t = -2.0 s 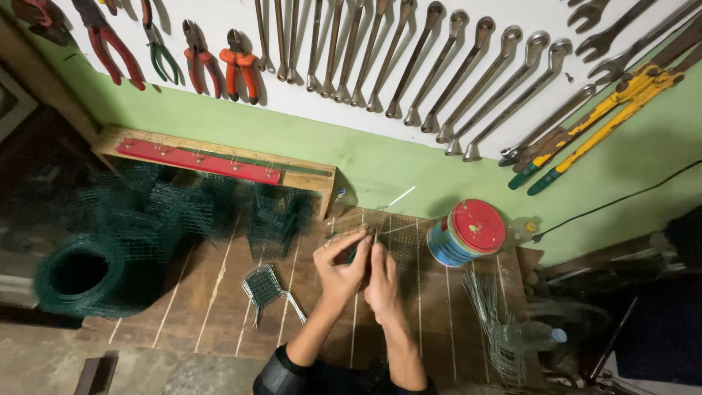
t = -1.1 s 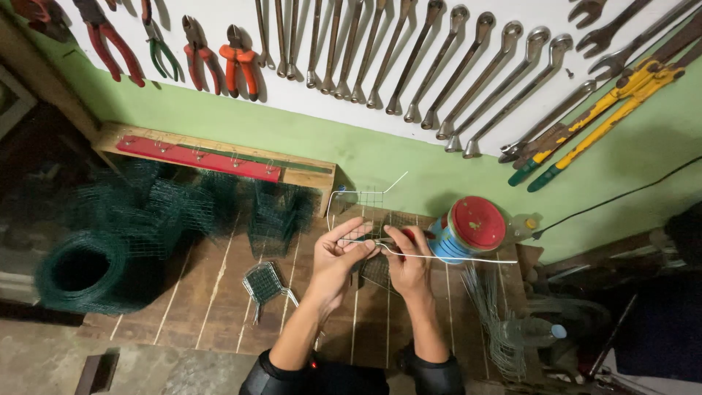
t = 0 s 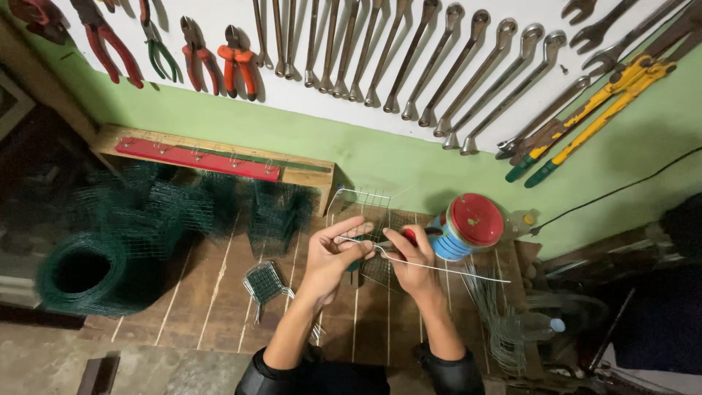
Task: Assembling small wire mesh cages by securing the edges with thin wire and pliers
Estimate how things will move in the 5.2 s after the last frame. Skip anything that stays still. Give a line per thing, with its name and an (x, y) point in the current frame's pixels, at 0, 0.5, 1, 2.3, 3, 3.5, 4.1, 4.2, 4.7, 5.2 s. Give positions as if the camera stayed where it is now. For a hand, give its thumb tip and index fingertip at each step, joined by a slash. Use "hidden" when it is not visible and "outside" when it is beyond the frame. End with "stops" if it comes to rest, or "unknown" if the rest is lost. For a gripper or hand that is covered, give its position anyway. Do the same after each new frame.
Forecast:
bent wire frame with mesh panel: (363, 216) (360, 219) (364, 212) (408, 226) (409, 227) (405, 227) (397, 223) stops
red-handled needle-nose pliers: (399, 238) (398, 243) (394, 263) (443, 259) (447, 261) (445, 260) (406, 254) stops
left hand: (365, 245)/(363, 218) (366, 249)/(363, 222) (376, 248)/(369, 218) (403, 251)/(400, 231) (410, 259)/(404, 229) (405, 254)/(400, 233) (403, 251)/(399, 228) (402, 250)/(398, 228) (404, 249)/(401, 230) (398, 250)/(394, 231)
right hand: (384, 250)/(387, 229) (384, 251)/(389, 238) (382, 262)/(385, 252) (436, 246)/(421, 244) (438, 248)/(425, 247) (434, 249)/(421, 248) (410, 264)/(412, 252) (409, 262)/(411, 250) (408, 257)/(401, 249) (409, 256)/(401, 249)

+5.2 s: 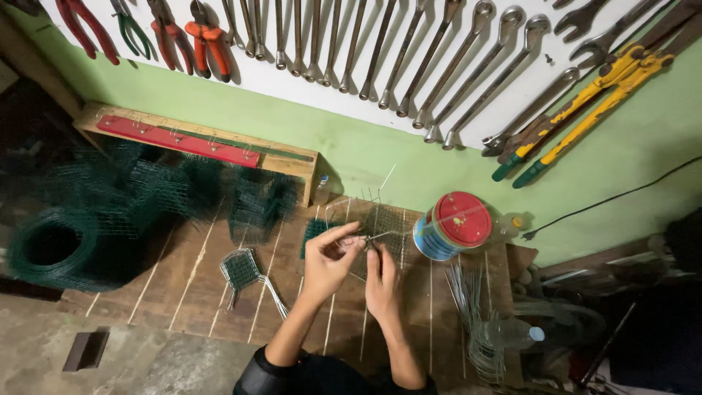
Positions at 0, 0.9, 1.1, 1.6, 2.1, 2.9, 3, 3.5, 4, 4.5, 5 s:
bent wire frame with mesh panel: (364, 217) (364, 217) (366, 223) (364, 230) (366, 230) (367, 234) (368, 234) (365, 220) (374, 227) (381, 226) (369, 229)
red-handled needle-nose pliers: (371, 246) (377, 246) (372, 245) (380, 248) (383, 249) (379, 256) (378, 255) (381, 253) (401, 259) (409, 260) (395, 266)
left hand: (360, 244)/(358, 224) (365, 249)/(362, 230) (361, 245)/(361, 232) (365, 255)/(364, 239) (367, 258)/(367, 241) (367, 254)/(367, 246) (367, 253)/(367, 245) (361, 246)/(358, 222) (369, 257)/(368, 228) (360, 258)/(361, 234) (347, 251)/(347, 234)
right hand: (373, 251)/(369, 243) (377, 247)/(377, 240) (372, 252)/(368, 245) (376, 250)/(382, 240) (377, 256)/(382, 244) (377, 256)/(370, 252) (376, 255)/(370, 250) (372, 256)/(375, 248) (389, 248)/(381, 248) (399, 247)/(388, 250) (384, 251)/(374, 253)

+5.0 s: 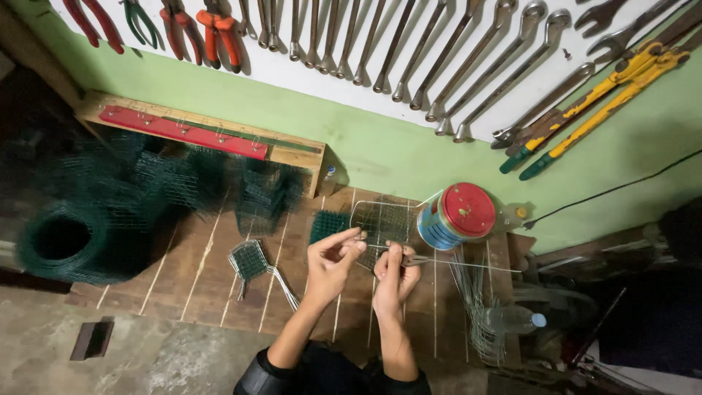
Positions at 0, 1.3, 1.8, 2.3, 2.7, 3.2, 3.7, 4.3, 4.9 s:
bent wire frame with mesh panel: (382, 225) (358, 210) (356, 221) (367, 217) (366, 211) (362, 211) (350, 210) (349, 213) (350, 216)
red-handled needle-nose pliers: (408, 261) (352, 245) (346, 238) (356, 241) (358, 240) (349, 240) (398, 252) stops
left hand: (361, 247)/(360, 230) (340, 241)/(339, 219) (334, 233)/(336, 220) (340, 247)/(348, 224) (346, 247)/(350, 224) (339, 237)/(341, 222) (329, 237)/(329, 216) (330, 240)/(329, 219) (331, 241)/(329, 223)
right hand: (397, 247)/(387, 249) (353, 250)/(344, 247) (350, 242)/(344, 250) (349, 249)/(359, 229) (353, 246)/(360, 231) (348, 244)/(342, 245) (395, 234)/(389, 226) (389, 234)/(383, 238) (387, 238)/(381, 242)

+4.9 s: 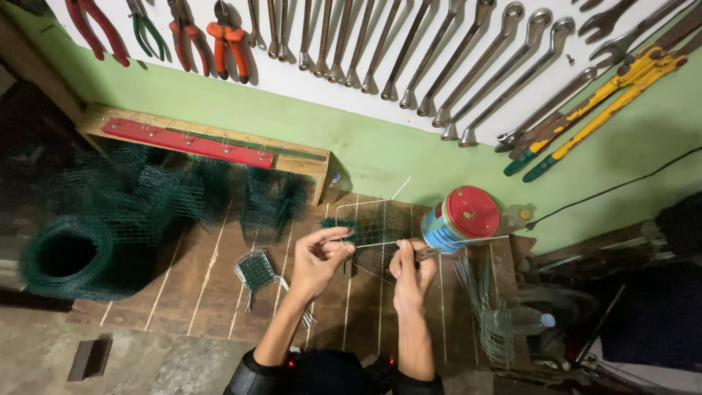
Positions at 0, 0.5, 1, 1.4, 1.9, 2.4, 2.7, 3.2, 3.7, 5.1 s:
bent wire frame with mesh panel: (367, 223) (370, 222) (377, 215) (374, 216) (372, 217) (369, 217) (372, 222) (388, 219) (378, 218) (402, 221)
red-handled needle-nose pliers: (420, 255) (417, 256) (404, 260) (397, 264) (396, 265) (400, 264) (413, 255) (431, 253) (416, 259) (437, 260)
left hand: (350, 248)/(347, 230) (351, 248)/(347, 232) (350, 238)/(342, 220) (344, 231)/(337, 220) (344, 231)/(337, 223) (342, 232)/(331, 223) (348, 225)/(335, 201) (371, 248)/(369, 220) (359, 240)/(353, 220) (392, 245)/(387, 225)
right hand: (405, 243)/(399, 248) (403, 244)/(397, 249) (402, 244)/(393, 247) (392, 249)/(382, 246) (389, 250)/(379, 249) (389, 251)/(380, 249) (402, 245)/(394, 250) (418, 241)/(410, 246) (406, 248)/(400, 250) (427, 247)/(419, 250)

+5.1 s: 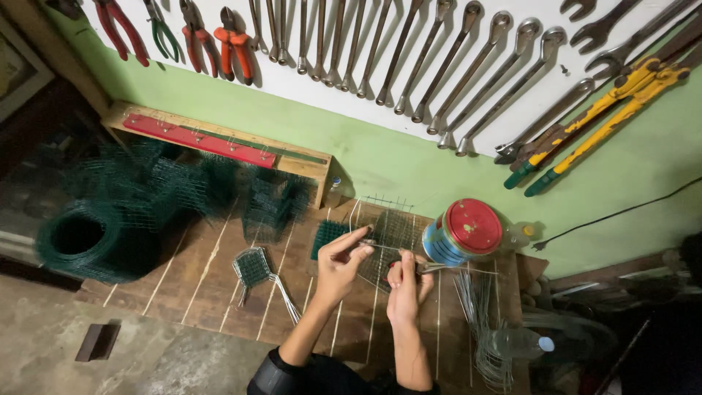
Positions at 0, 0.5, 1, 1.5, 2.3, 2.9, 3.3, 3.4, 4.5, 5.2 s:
bent wire frame with mesh panel: (384, 226) (381, 230) (381, 234) (385, 235) (384, 235) (383, 237) (381, 236) (380, 238) (363, 235) (354, 224)
red-handled needle-nose pliers: (418, 269) (418, 275) (417, 281) (424, 283) (420, 282) (415, 283) (413, 283) (412, 283) (396, 281) (383, 268)
left hand: (370, 250)/(367, 229) (363, 252)/(362, 234) (365, 252)/(363, 238) (376, 261)/(372, 238) (381, 264)/(378, 239) (376, 262)/(374, 239) (375, 260)/(370, 240) (374, 259)/(372, 243) (369, 262)/(365, 243) (355, 249)/(354, 232)
right hand: (409, 254)/(400, 258) (405, 257)/(400, 261) (405, 267)/(397, 270) (414, 267)/(405, 270) (411, 268)/(402, 270) (405, 267)/(397, 268) (402, 267)/(394, 272) (402, 267)/(394, 271) (388, 266)/(381, 272) (378, 256)/(372, 261)

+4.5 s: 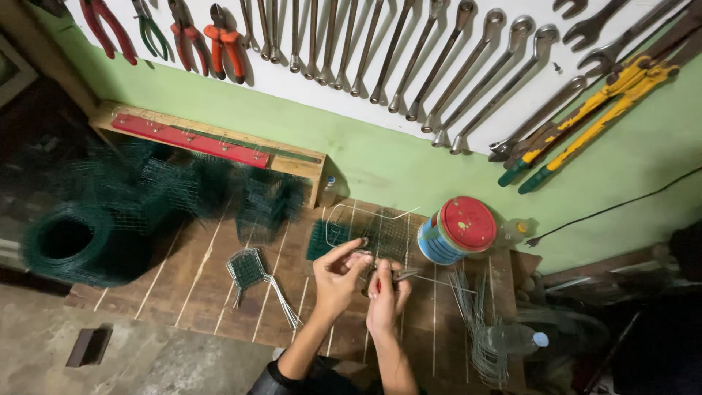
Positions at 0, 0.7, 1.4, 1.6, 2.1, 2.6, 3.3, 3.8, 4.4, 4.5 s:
bent wire frame with mesh panel: (361, 233) (352, 222) (302, 186) (304, 182) (324, 217) (363, 215) (358, 213) (358, 219) stops
red-handled needle-nose pliers: (394, 278) (381, 265) (403, 281) (427, 268) (373, 237) (392, 238) (380, 246) (369, 250) stops
left hand: (367, 259)/(362, 240) (353, 246)/(352, 230) (300, 207)/(303, 189) (290, 209)/(284, 190) (303, 222)/(321, 203) (323, 231)/(317, 208) (324, 241)/(328, 220) stops
right hand: (386, 263)/(379, 269) (376, 253)/(370, 258) (401, 265)/(398, 257) (416, 257)/(413, 254) (359, 229)/(358, 231) (384, 225)/(379, 229) (362, 241)/(365, 235) (356, 243)/(352, 244) stops

